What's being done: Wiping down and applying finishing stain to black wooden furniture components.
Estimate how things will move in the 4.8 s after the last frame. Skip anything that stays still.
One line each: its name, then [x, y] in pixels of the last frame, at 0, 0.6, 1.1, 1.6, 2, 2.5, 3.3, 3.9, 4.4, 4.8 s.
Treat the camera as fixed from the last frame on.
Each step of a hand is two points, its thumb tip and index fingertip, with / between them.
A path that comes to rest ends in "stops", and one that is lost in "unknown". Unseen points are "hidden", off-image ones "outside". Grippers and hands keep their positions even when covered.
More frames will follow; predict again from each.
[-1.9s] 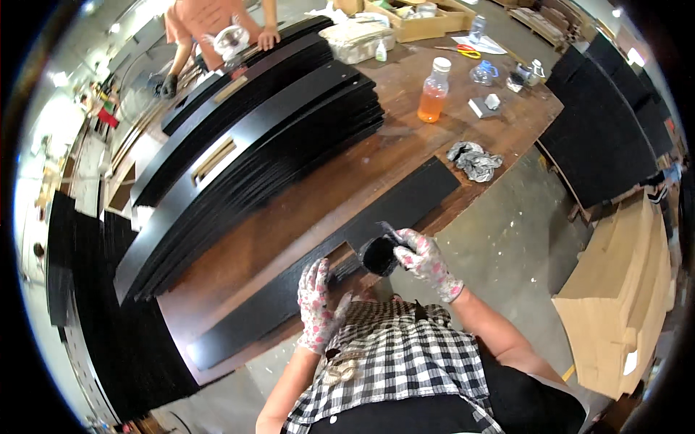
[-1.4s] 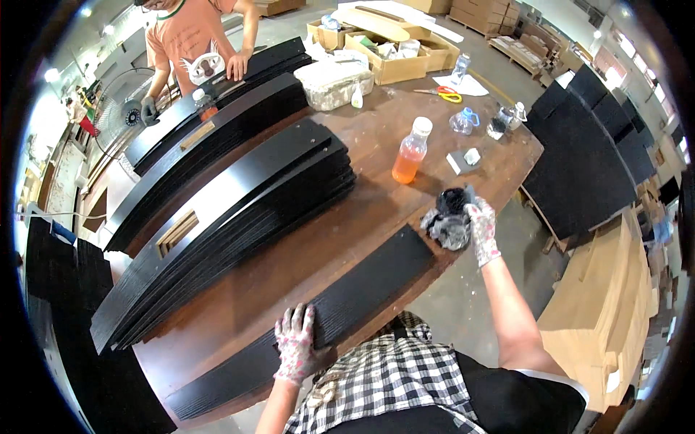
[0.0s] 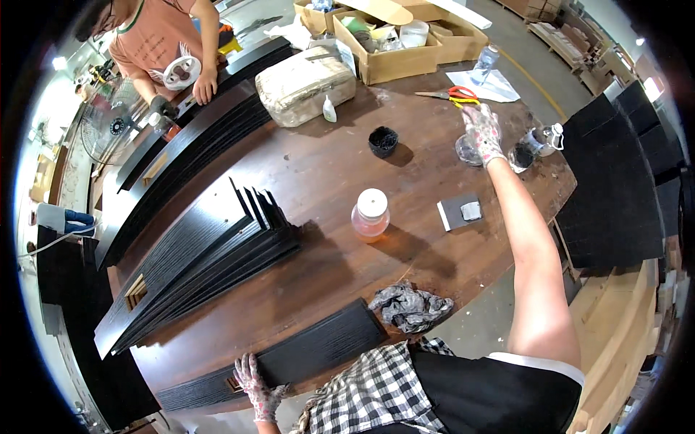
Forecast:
thin black applicator strip: hidden [369, 125] [358, 151] [348, 175] stops
clear cut-off bottle top with blue cap: [469, 150] [382, 142] [377, 149] stops
long black plank with rectangular slot: [223, 385] [223, 385] [223, 385] [223, 385] [218, 387] [210, 391] [177, 395] [142, 386] [118, 349] [117, 325]
left hand: [290, 385]/[251, 355] [289, 383]/[253, 354] [293, 378]/[256, 348] [293, 370]/[260, 343] [294, 365]/[264, 338] [239, 377]/[232, 370] [195, 385]/[200, 377] [145, 385]/[142, 373] [130, 350]/[126, 340] [125, 339]/[129, 326]
right hand: [464, 117]/[464, 111] [397, 126]/[382, 117] [395, 125]/[395, 102] [437, 221]/[430, 197] [334, 354]/[299, 326] [353, 336]/[312, 313] [308, 364]/[250, 335] [236, 369]/[196, 337] [213, 326]/[169, 293] [209, 283]/[167, 258]

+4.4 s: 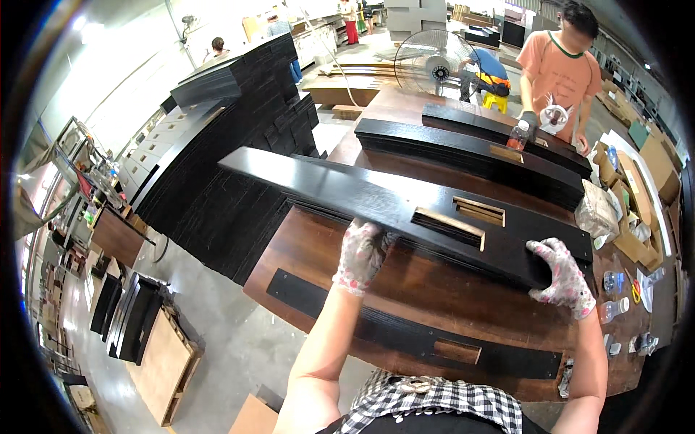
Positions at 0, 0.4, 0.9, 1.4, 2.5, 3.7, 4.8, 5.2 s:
long black plank with rectangular slot: [386, 206] [406, 193] [394, 191] [434, 195] [448, 200] stops
long black plank with rectangular slot: [400, 334] [400, 334] [400, 334] [400, 334] [411, 331] [424, 340] [455, 356] [455, 352]
crumpled stained grey rag: [566, 378] [566, 378] [566, 378] [566, 378] [566, 378] [568, 384] [533, 343] [539, 352]
small grey sanding pad: [615, 348] [615, 348] [615, 348] [615, 348] [615, 348] [602, 372] [469, 358] [470, 354]
left hand: [375, 221]/[378, 208] [380, 207]/[391, 205] [368, 208]/[378, 216] [379, 295]/[383, 291] [346, 292]/[341, 263] [553, 392]/[567, 383] [529, 353]/[532, 343] [527, 358]/[539, 354]
right hand: [533, 295]/[531, 246] [537, 267]/[535, 225] [518, 250]/[517, 206] [541, 262]/[545, 218] [451, 371]/[466, 337] [601, 381]/[602, 375] [461, 365]/[466, 354] [464, 362]/[469, 352]

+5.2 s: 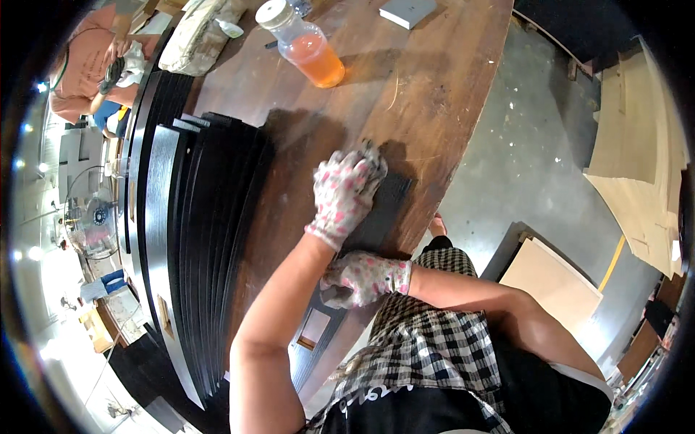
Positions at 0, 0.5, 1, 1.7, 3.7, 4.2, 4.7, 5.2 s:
long black plank with rectangular slot: [324, 306] [321, 303] [332, 307] [296, 354] [313, 359] [310, 359] [318, 345] [328, 333]
crumpled stained grey rag: [367, 161] [392, 177] [389, 169] [319, 284] [347, 289] [347, 289] [286, 328] [290, 357]
small grey sanding pad: [329, 291] [329, 288] [334, 289] [372, 145] [431, 166] [429, 238] [395, 292] [376, 314]
left hand: [366, 191]/[367, 167] [387, 207]/[388, 196] [383, 190]/[379, 173] [335, 292]/[318, 279] [374, 301]/[344, 284] [370, 297]/[345, 284] [293, 330]/[289, 328] [295, 357]/[289, 357]
right hand: [336, 301]/[329, 289] [334, 300]/[329, 285] [336, 293]/[330, 281] [387, 142]/[379, 122] [428, 168]/[428, 146] [434, 231]/[437, 213] [405, 285]/[401, 269] [387, 302]/[384, 292]

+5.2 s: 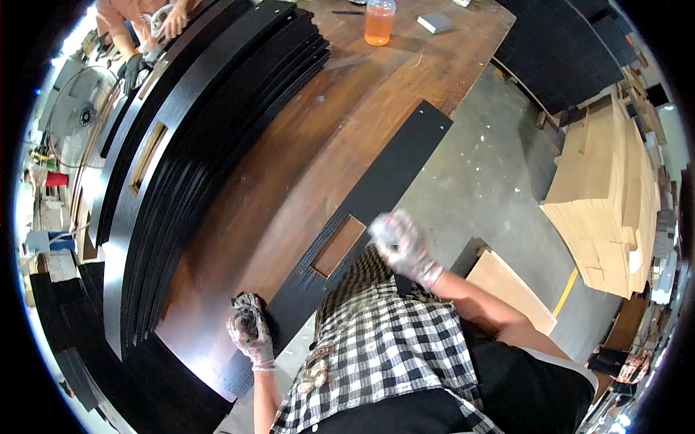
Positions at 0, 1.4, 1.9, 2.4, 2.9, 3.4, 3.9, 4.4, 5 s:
long black plank with rectangular slot: [299, 291] [306, 280] [298, 290] [310, 279] [263, 311] [243, 352] [232, 352] [248, 352] [238, 342]
crumpled stained grey rag: [250, 312] [240, 329] [236, 329] [239, 332] [273, 345] [254, 358] [242, 354] [258, 350] [252, 349]
small grey sanding pad: [380, 229] [314, 308] [276, 359] [289, 342] [285, 260] [211, 353] [194, 381] [219, 402] [205, 355]
left hand: [256, 315]/[248, 314] [247, 336]/[237, 333] [246, 338]/[234, 328] [250, 342]/[235, 330] [282, 365]/[268, 358] [270, 375]/[259, 370] [252, 363]/[240, 350] [261, 355]/[249, 340] [271, 366]/[260, 353]
right hand: [382, 235]/[383, 219] [315, 318]/[312, 309] [281, 367]/[269, 358] [293, 351]/[284, 336] [289, 271]/[280, 251] [217, 357]/[204, 350] [198, 382]/[194, 381] [219, 399]/[218, 401] [212, 359]/[200, 354]

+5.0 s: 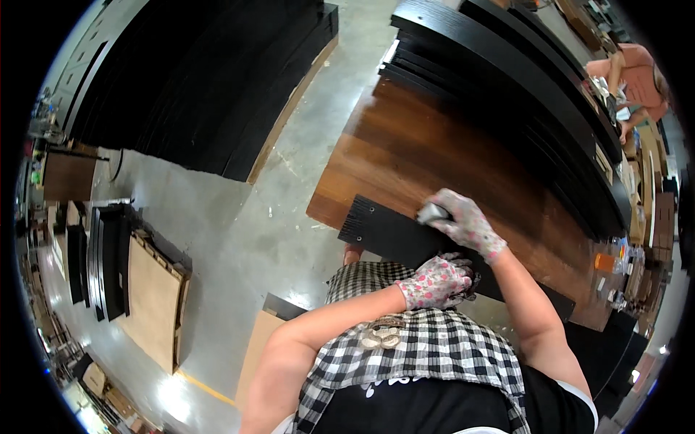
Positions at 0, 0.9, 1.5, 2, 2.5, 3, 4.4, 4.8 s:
long black plank with rectangular slot: [451, 250] [459, 263] [496, 280] [476, 274] [481, 275] [483, 275] [497, 291] [481, 282]
crumpled stained grey rag: [465, 273] [451, 288] [485, 273] [476, 256] [482, 258] [482, 259] [367, 193] [495, 263]
small grey sanding pad: [430, 214] [478, 249] [537, 278] [557, 290] stops
left hand: [460, 299]/[469, 285] [438, 300]/[446, 286] [476, 284]/[484, 273] [476, 259]/[475, 259] [483, 260]/[480, 258] [483, 262]/[481, 258] [377, 192]/[370, 188] [478, 285]/[496, 252]
right hand: [427, 224]/[425, 205] [478, 257]/[483, 249] [532, 278]/[535, 276] [555, 291]/[557, 291] [557, 291]/[559, 290] [555, 292]/[553, 293] [557, 295]/[560, 287] [559, 291]/[562, 284]

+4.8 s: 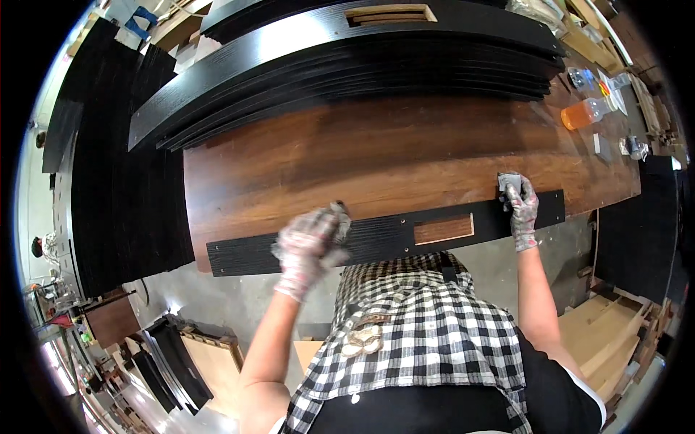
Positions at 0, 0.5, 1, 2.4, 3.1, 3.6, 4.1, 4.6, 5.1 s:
long black plank with rectangular slot: [375, 238] [375, 236] [350, 208] [402, 215] [393, 207] [380, 221] [330, 217] stops
crumpled stained grey rag: [336, 221] [341, 226] [310, 191] [381, 231] [415, 221] [338, 231] [377, 234] [353, 242] [355, 245]
small grey sanding pad: [508, 183] [510, 183] [470, 159] [337, 191] [304, 193] [499, 175] [508, 152] [549, 167] [548, 186]
left hand: [332, 253]/[320, 212] [325, 256]/[347, 234] [311, 193]/[317, 176] [395, 238]/[389, 229] [427, 241]/[420, 230] [341, 244]/[340, 237] [377, 244]/[380, 222] [356, 248]/[352, 227] [355, 248]/[355, 230]
right hand: [507, 186]/[509, 173] [504, 185]/[514, 168] [463, 161]/[473, 147] [341, 201]/[331, 184] [314, 203]/[300, 188] [502, 183]/[497, 167] [506, 161]/[507, 154] [543, 172]/[546, 162] [542, 190]/[547, 179]

